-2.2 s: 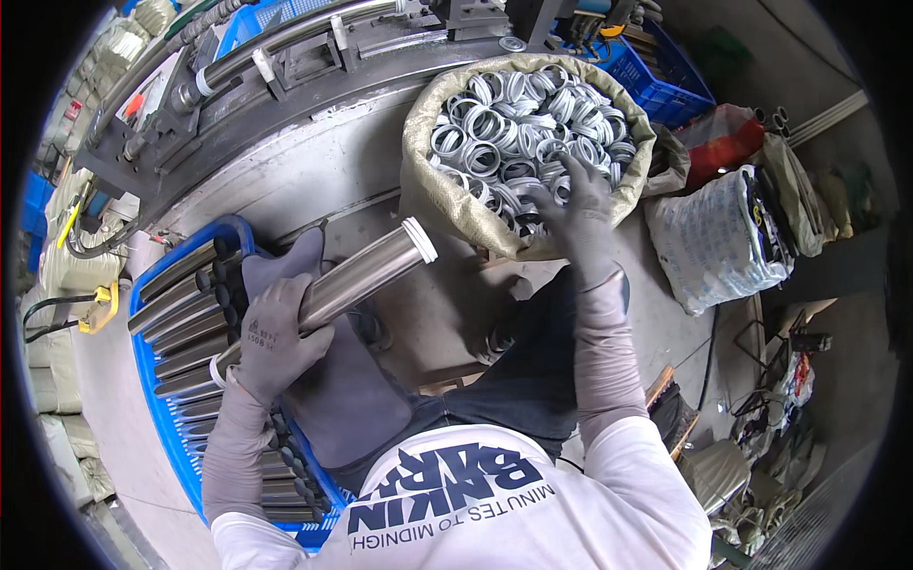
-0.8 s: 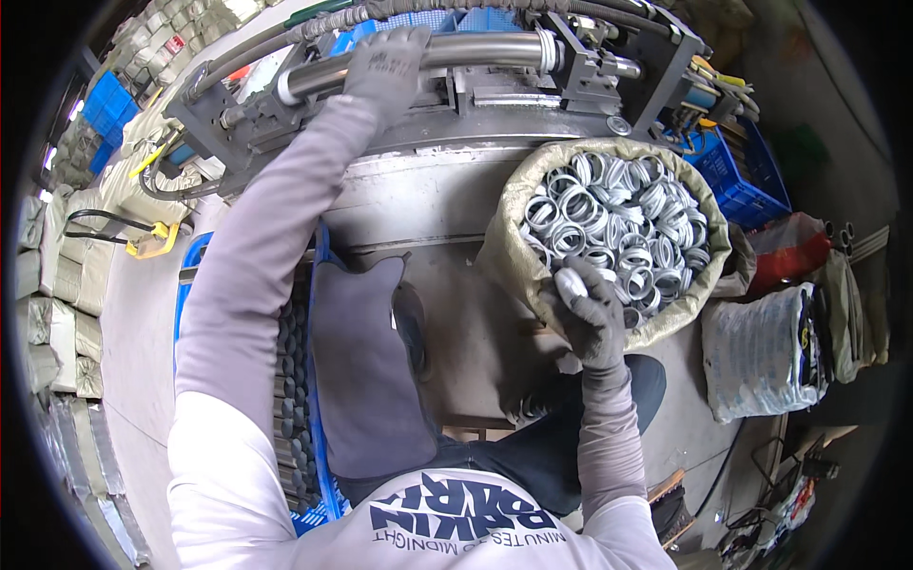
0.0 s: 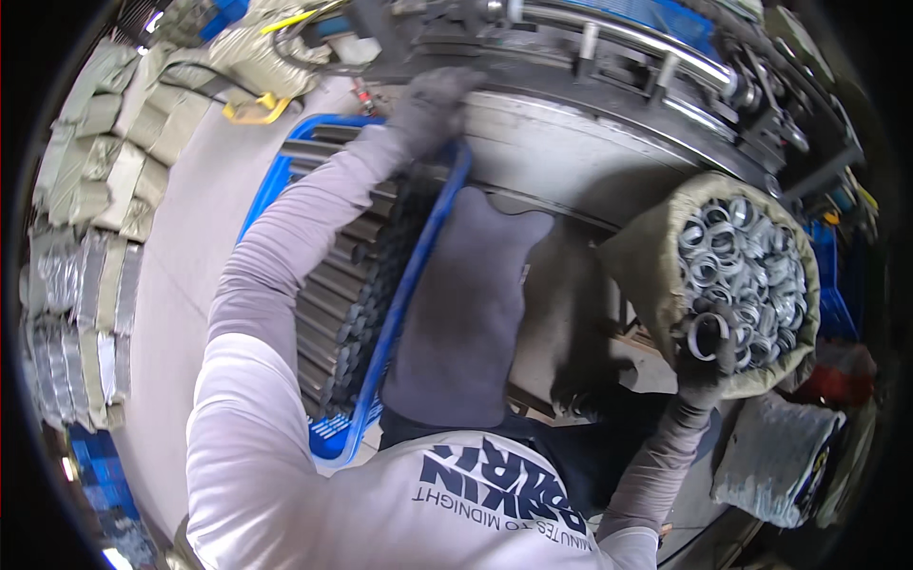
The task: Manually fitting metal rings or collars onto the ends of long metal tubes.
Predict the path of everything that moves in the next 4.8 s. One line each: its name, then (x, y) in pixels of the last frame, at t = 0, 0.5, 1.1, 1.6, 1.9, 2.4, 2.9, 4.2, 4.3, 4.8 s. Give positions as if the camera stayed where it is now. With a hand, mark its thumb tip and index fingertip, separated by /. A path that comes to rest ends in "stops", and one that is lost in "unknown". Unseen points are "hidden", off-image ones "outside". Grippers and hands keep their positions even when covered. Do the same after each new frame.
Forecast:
shiny steel tube: hidden (305, 245) (497, 267) (513, 284) (513, 284) (519, 291) (519, 286) (492, 93) (589, 153) (589, 310)
silver metal ring: (708, 336) (677, 323) (614, 303) (616, 309) (616, 312) (657, 294) (619, 315) (480, 245) (434, 262) (413, 258)
left hand: (463, 104)/(480, 74) (319, 259)/(325, 228) (518, 291)/(537, 256) (546, 320)/(564, 272) (545, 321)/(563, 272) (555, 327)/(563, 284) (556, 324)/(561, 280) (499, 159)/(492, 106) (538, 211)/(539, 154) (537, 320)/(569, 273)
right hand: (726, 341)/(717, 300) (717, 318)/(687, 283) (615, 287)/(609, 275) (639, 297)/(615, 282) (637, 297)/(616, 282) (674, 282)/(671, 270) (631, 304)/(621, 279) (716, 322)/(731, 300) (717, 322)/(726, 301) (702, 324)/(704, 303)

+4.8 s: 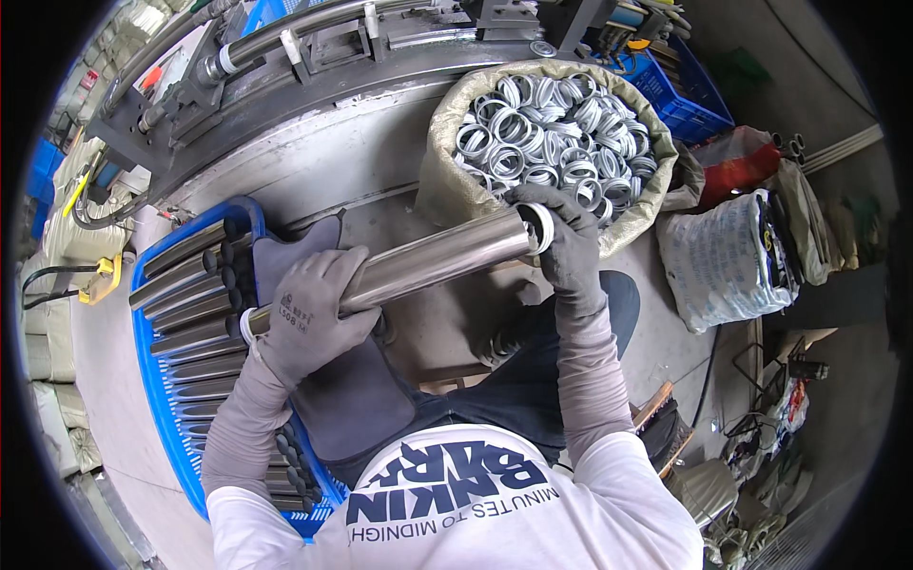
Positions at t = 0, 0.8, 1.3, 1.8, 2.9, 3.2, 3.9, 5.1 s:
shiny steel tube: (388, 275) (387, 277) (379, 278) (376, 277) (323, 15) stops
shiny steel tube: hidden hidden hidden hidden hidden hidden (173, 280) (321, 309)
silver metal ring: (250, 326) (250, 329) (248, 329) (244, 329) (214, 65) (217, 64) (225, 60) (225, 60)
silver metal ring: (535, 228) (527, 235) (521, 228) (501, 240) outside stops
silver metal ring: hidden hidden hidden hidden (595, 155) (580, 156) hidden (426, 270)
left hand: (367, 310)/(363, 253) (368, 311)/(361, 255) (368, 308)/(359, 252) (368, 313)/(359, 253) (308, 34)/(314, 0) (298, 117)/(301, 76) (189, 286)/(180, 256) (377, 309)/(364, 282)
right hand: (531, 209)/(520, 190) (505, 238)/(511, 218) (521, 219)/(493, 187) (493, 197)/(474, 203) (623, 149)/(582, 125) (608, 160)/(597, 136) (556, 180)/(557, 145) (434, 250)/(413, 244)

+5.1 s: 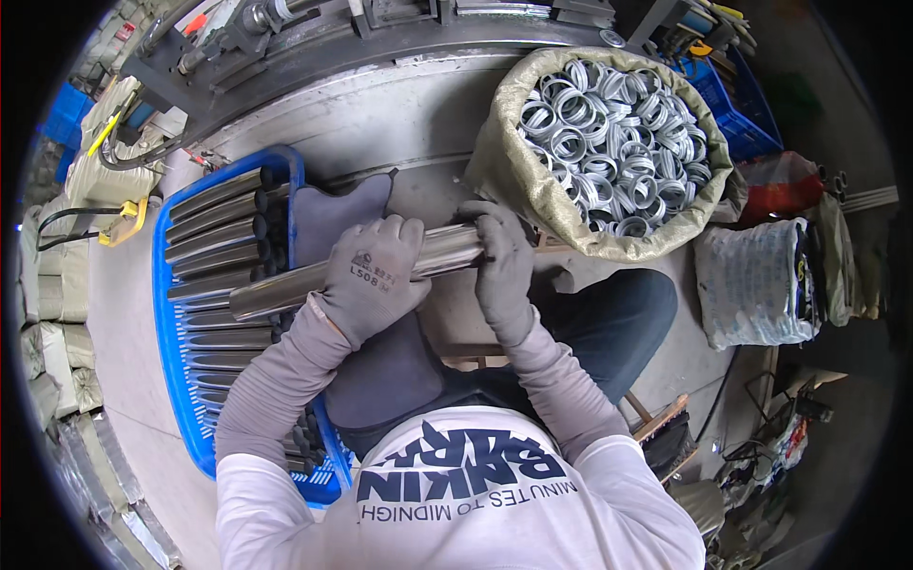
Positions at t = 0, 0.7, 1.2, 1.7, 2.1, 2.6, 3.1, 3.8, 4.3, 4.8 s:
shiny steel tube: (359, 268) (402, 198) (399, 232) (401, 250) (394, 256) (389, 249) (385, 250) (381, 201) outside outside
silver metal ring: (478, 242) (578, 218) (284, 316) (258, 301) (253, 295) (253, 316) (250, 315) (226, 261) outside (271, 6)
silver metal ring: hidden hidden hidden (530, 218) (529, 229) (514, 210) (507, 209) (524, 173) outside outside
silver metal ring: hidden hidden hidden hidden hidden hidden hidden (628, 183) (599, 196) (597, 211)
left hand: (419, 276)/(411, 245) (298, 199)/(339, 160) (408, 248)/(400, 199) (421, 265)/(411, 228) (422, 267)/(411, 237) (385, 275)/(379, 228) (384, 274)/(373, 229) (376, 237)/(375, 175) outside outside
right hand: (490, 223)/(468, 213) (551, 196)/(551, 172) (604, 151)/(615, 115) (538, 199)/(520, 181) (537, 209)/(509, 199) (568, 177)/(605, 151) (631, 161)/(658, 140) (665, 185)/(620, 146) (631, 189)/(591, 162) (617, 209)/(593, 178)

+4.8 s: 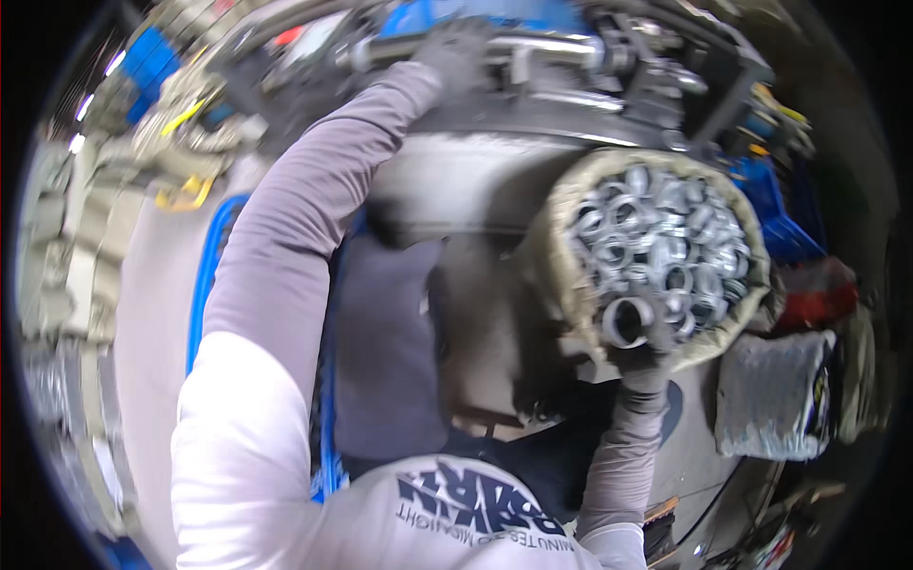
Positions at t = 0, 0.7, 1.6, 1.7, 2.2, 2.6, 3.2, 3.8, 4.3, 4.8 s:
shiny steel tube: hidden (264, 291) (397, 327) (398, 326) (447, 291) (322, 192) (465, 330) (455, 328) (441, 321) (444, 326)
silver metal ring: (628, 322) (573, 320) (518, 325) (518, 326) (586, 321) (417, 300) (319, 317) (315, 319) (303, 326) (301, 323)
silver metal ring: hidden hidden hidden hidden hidden hidden (590, 325) (571, 323) (561, 316) (563, 326)
left hand: (482, 64)/(493, 29) (279, 302)/(278, 274) (462, 341)/(451, 312) (462, 341)/(452, 312) (444, 380)/(454, 344) (359, 224)/(355, 168) (463, 342)/(474, 299) (463, 340)/(474, 294) (432, 336)/(436, 295) (431, 337)/(435, 300)
right hand: (645, 326)/(633, 288) (580, 312)/(580, 282) (537, 309)/(511, 295) (534, 307)/(510, 294) (578, 307)/(576, 288) (663, 284)/(702, 263) (608, 321)/(575, 292) (586, 302)/(568, 289) (655, 262)/(678, 220) (717, 283)/(679, 256)

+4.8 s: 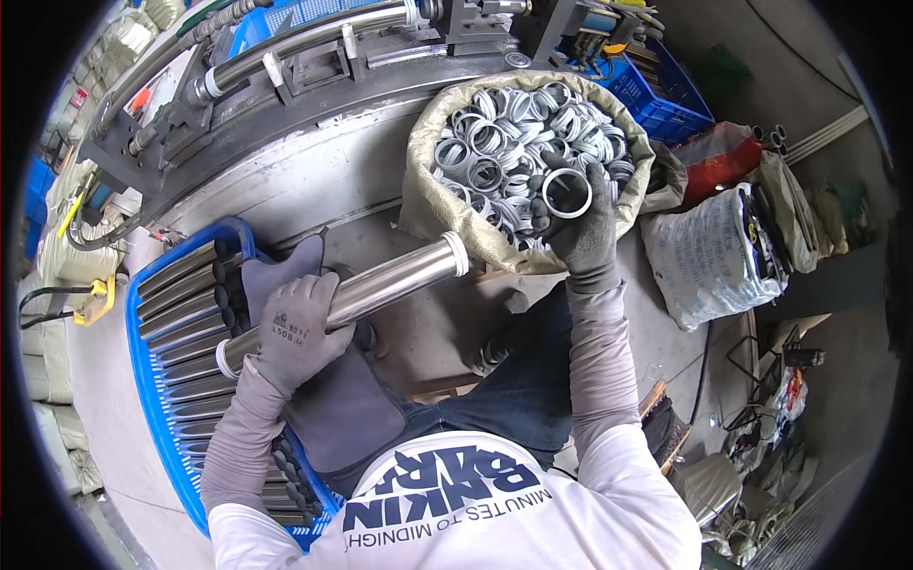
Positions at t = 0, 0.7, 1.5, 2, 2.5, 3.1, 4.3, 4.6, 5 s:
shiny steel tube: (347, 301) (329, 205) (313, 21) (310, 37) stops
shiny steel tube: hidden hidden hidden hidden (189, 316) (198, 280) (327, 304) (330, 264) (177, 193)
silver metal ring: (225, 359) (197, 264) (204, 77) hidden hidden (212, 84) stops
silver metal ring: (455, 254) (466, 160) outside (416, 9) stops
silver metal ring: (566, 192) (537, 218) (535, 224) (555, 217) (519, 217) (471, 245) (430, 265) (493, 235) (263, 310)
left hand: (344, 322)/(333, 285) (329, 237)/(322, 185) (313, 35)/(314, 3) (216, 204)/(215, 170) (194, 320)/(186, 293) (203, 309)/(190, 268) (367, 309)/(354, 269) (344, 349)/(341, 315) (249, 234)/(226, 199)
right hand: (594, 165)/(547, 157) (559, 203)/(530, 194) (513, 239)/(523, 197) (580, 201)/(543, 193) (543, 201)/(511, 173) (487, 207)/(442, 215) (432, 234)/(415, 233) (469, 234)/(470, 205) (508, 154)/(537, 129)

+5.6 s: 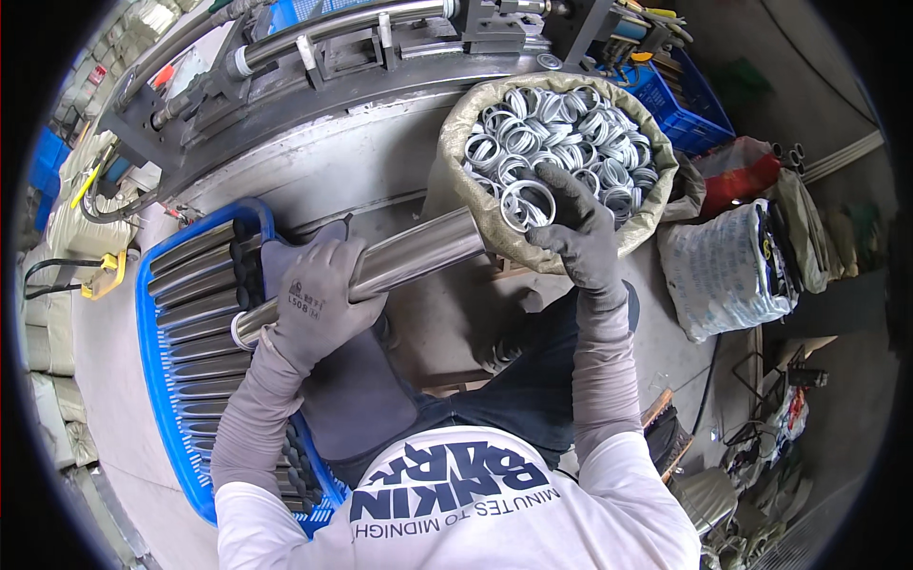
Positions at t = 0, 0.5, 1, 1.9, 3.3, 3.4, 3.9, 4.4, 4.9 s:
shiny steel tube: (364, 274) (367, 284) (361, 285) (349, 291) (332, 88) (318, 41) (329, 19) (338, 24) (338, 24)
silver metal ring: (241, 332) (239, 332) (238, 330) (231, 348) (200, 136) (192, 94) (220, 64) (244, 55) hidden
silver metal ring: (528, 207) (487, 247) (477, 252) (462, 248) (475, 65) (455, 18) (439, 5) (429, 5) (413, 5)
silver metal ring: hidden hidden hidden hidden (575, 193) (570, 203) (577, 201) (518, 224) (436, 250)
left hand: (375, 290)/(363, 249) (380, 300)/(374, 259) (387, 298)/(374, 266) (356, 314)/(351, 267) (338, 111)/(343, 65) (332, 58)/(336, 18) (340, 33)/outside (495, 252)/(500, 197) (423, 283)/(418, 221)
right hand: (530, 228)/(541, 167) (504, 229)/(472, 208) (484, 223)/(461, 224) (550, 216)/(557, 206) (602, 185)/(574, 176) (597, 180)/(560, 169) (608, 187)/(570, 168) (510, 224)/(508, 191) (456, 238)/(434, 224)

